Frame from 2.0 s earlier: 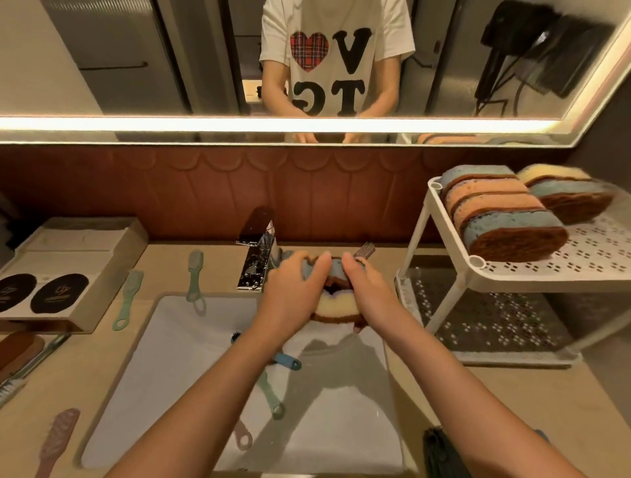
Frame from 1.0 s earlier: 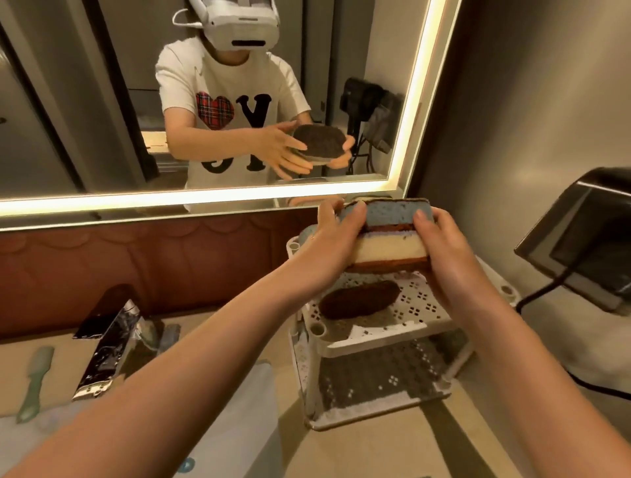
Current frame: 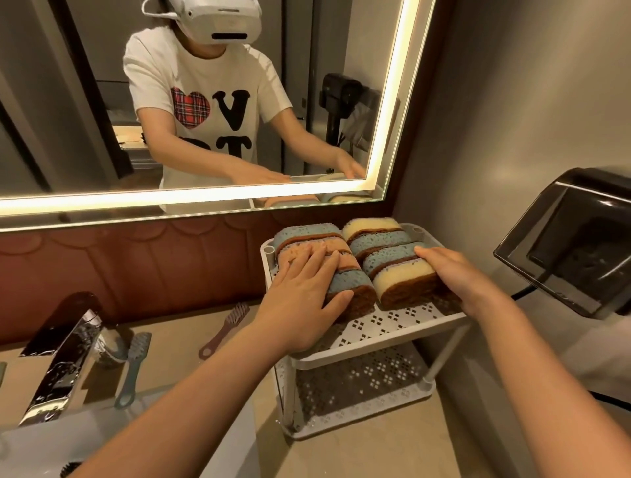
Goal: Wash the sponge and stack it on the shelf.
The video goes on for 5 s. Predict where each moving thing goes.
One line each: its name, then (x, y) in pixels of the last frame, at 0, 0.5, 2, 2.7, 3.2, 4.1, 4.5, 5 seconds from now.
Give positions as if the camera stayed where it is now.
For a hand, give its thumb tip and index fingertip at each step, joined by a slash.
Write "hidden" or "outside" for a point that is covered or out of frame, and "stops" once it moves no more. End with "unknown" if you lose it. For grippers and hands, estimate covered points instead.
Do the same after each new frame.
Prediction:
left hand: (350, 287)/(338, 243) (351, 288)/(340, 245) outside outside outside outside outside outside
right hand: (412, 245)/(407, 256) (403, 241)/(394, 254) outside/(1, 427) outside outside outside outside outside

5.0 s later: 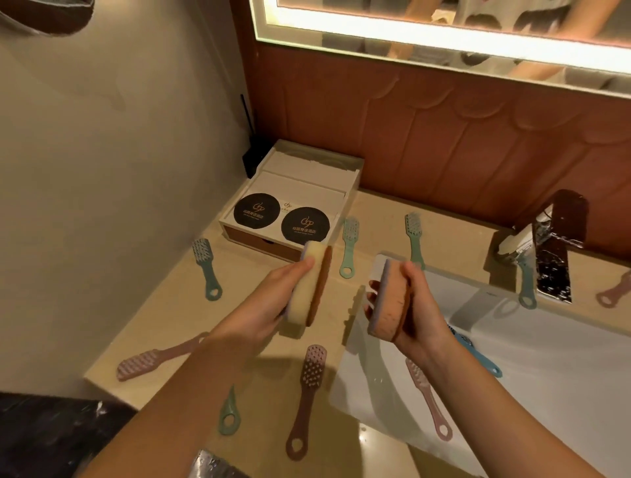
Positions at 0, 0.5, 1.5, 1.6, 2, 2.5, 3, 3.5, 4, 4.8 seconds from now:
orange sponge: (390, 300) (451, 314) (511, 360) (520, 337) (529, 341) outside outside outside hidden hidden
yellow sponge with purple backing: (310, 284) (397, 306) (441, 311) (463, 295) (477, 299) (556, 330) outside outside outside outside
left hand: (316, 260)/(331, 261) (412, 276)/(430, 278) (479, 311)/(454, 269) (473, 287)/(457, 279) (493, 280)/(470, 283) (614, 315)/(570, 335) outside outside outside outside
right hand: (401, 260)/(377, 274) (432, 277)/(425, 265) (467, 292)/(464, 288) (486, 278)/(482, 282) (504, 276)/(504, 282) (616, 309)/(554, 319) outside outside outside unknown

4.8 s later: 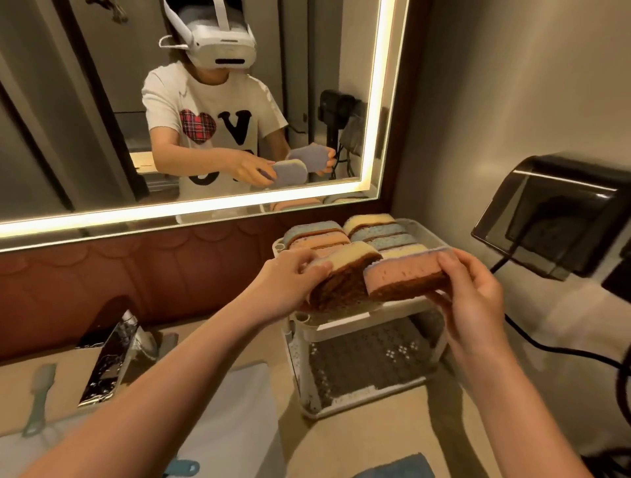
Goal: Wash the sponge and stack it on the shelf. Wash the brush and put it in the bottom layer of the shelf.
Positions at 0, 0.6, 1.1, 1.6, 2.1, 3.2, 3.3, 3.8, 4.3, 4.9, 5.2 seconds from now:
orange sponge: (408, 275) (420, 280) (424, 264) (424, 265) (429, 265) (418, 276) (416, 274) (436, 265) stops
yellow sponge with purple backing: (341, 274) (352, 286) (361, 294) (361, 294) (359, 296) (361, 295) (361, 294) (348, 298) stops
left hand: (332, 257)/(334, 269) (344, 285)/(341, 265) (351, 291)/(372, 268) (352, 293)/(370, 265) (348, 296)/(367, 267) (354, 296)/(368, 268) (354, 298)/(369, 266) (315, 295)/(328, 280) (88, 448)/(110, 430) outside outside
right hand: (447, 253)/(439, 245) (459, 258)/(448, 250) (461, 253)/(457, 247) (460, 241)/(461, 239) (464, 241)/(452, 244) (388, 274)/(431, 246) (386, 274)/(430, 246) (340, 262)/(345, 249) (126, 419)/(132, 403) outside outside

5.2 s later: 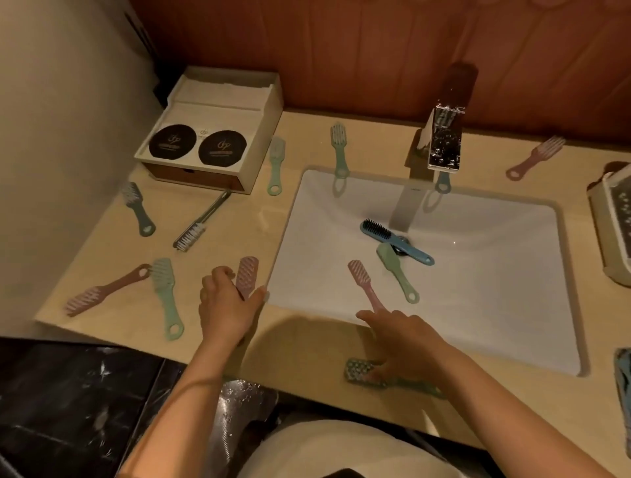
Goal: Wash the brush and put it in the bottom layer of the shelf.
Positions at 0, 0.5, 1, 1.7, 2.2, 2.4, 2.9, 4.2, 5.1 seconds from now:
pink brush: (244, 291) (260, 292) (385, 273) (603, 277) (598, 278) (619, 281) outside outside outside
green brush: (390, 376) (398, 344) (512, 275) outside outside outside hidden outside outside
left hand: (263, 287)/(229, 272) (269, 274)/(253, 274) (389, 250)/(382, 241) (582, 247)/(590, 258) (581, 254)/(542, 247) (594, 254)/(566, 250) outside outside (560, 285)/(552, 285)
right hand: (361, 372)/(353, 313) (373, 327)/(379, 327) (505, 269)/(502, 257) outside outside outside outside outside outside

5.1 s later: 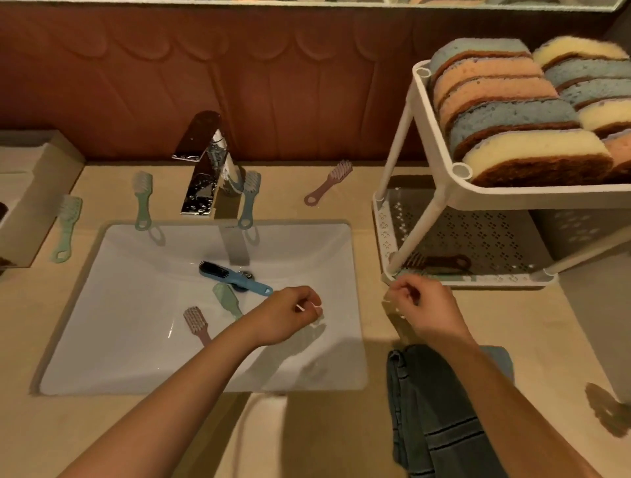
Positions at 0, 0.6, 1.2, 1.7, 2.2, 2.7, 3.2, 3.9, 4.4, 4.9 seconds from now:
green brush: (231, 303) (231, 303) (224, 306) (231, 299) (238, 317) (236, 303) (238, 303) (399, 306) (456, 268) (425, 237)
pink brush: (202, 332) (202, 332) (202, 332) (203, 336) (207, 340) (196, 330) (182, 298) (272, 294) (325, 290) (329, 301)
left hand: (319, 307)/(320, 306) (175, 343)/(173, 351) (178, 340)/(176, 345) (193, 313)/(175, 318) (199, 320)/(192, 322) (199, 312)/(191, 312) (189, 289)/(186, 279) (281, 286)/(277, 259) (320, 271)/(306, 238) (306, 277)/(298, 269)
right hand: (395, 294)/(386, 297) (241, 328)/(252, 322) (234, 313)/(232, 309) (229, 299)/(236, 299) (238, 325)/(243, 315) (234, 302)/(237, 294) (242, 298)/(252, 283) (401, 298)/(408, 277) (449, 266)/(453, 254) (423, 236)/(416, 231)

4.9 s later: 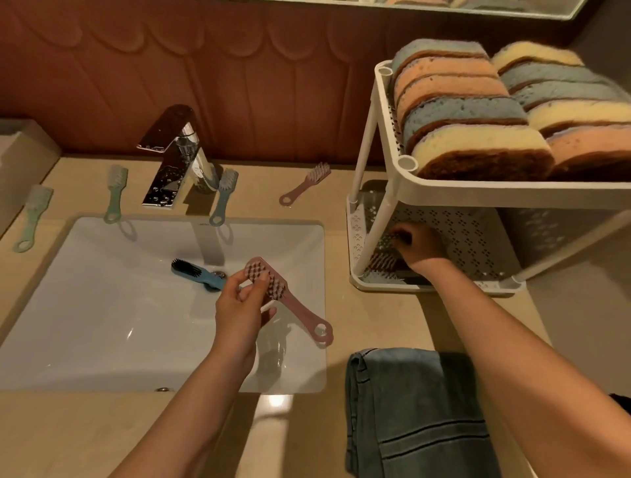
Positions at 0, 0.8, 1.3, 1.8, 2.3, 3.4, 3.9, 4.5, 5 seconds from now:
pink brush: (287, 299) (324, 301) (366, 297) (413, 271) (409, 234) (400, 235) (394, 234) stops
pink brush: (305, 184) (305, 184) (305, 184) (305, 184) (305, 184) (305, 184) (305, 184) (305, 184) (298, 197)
left hand: (263, 272)/(258, 264) (302, 274)/(292, 268) (351, 279)/(343, 273) (380, 251)/(377, 234) (377, 246)/(373, 236) (376, 251)/(374, 242) (292, 261)/(295, 259) (200, 239)/(198, 242) (215, 225)/(214, 225)
right hand: (393, 239)/(387, 234) (389, 257)/(384, 253) (358, 297)/(356, 277) (412, 270)/(412, 255) (400, 232)/(401, 224) (391, 233)/(387, 235) (321, 279)/(316, 282) (273, 211)/(277, 192) (274, 216)/(275, 215)

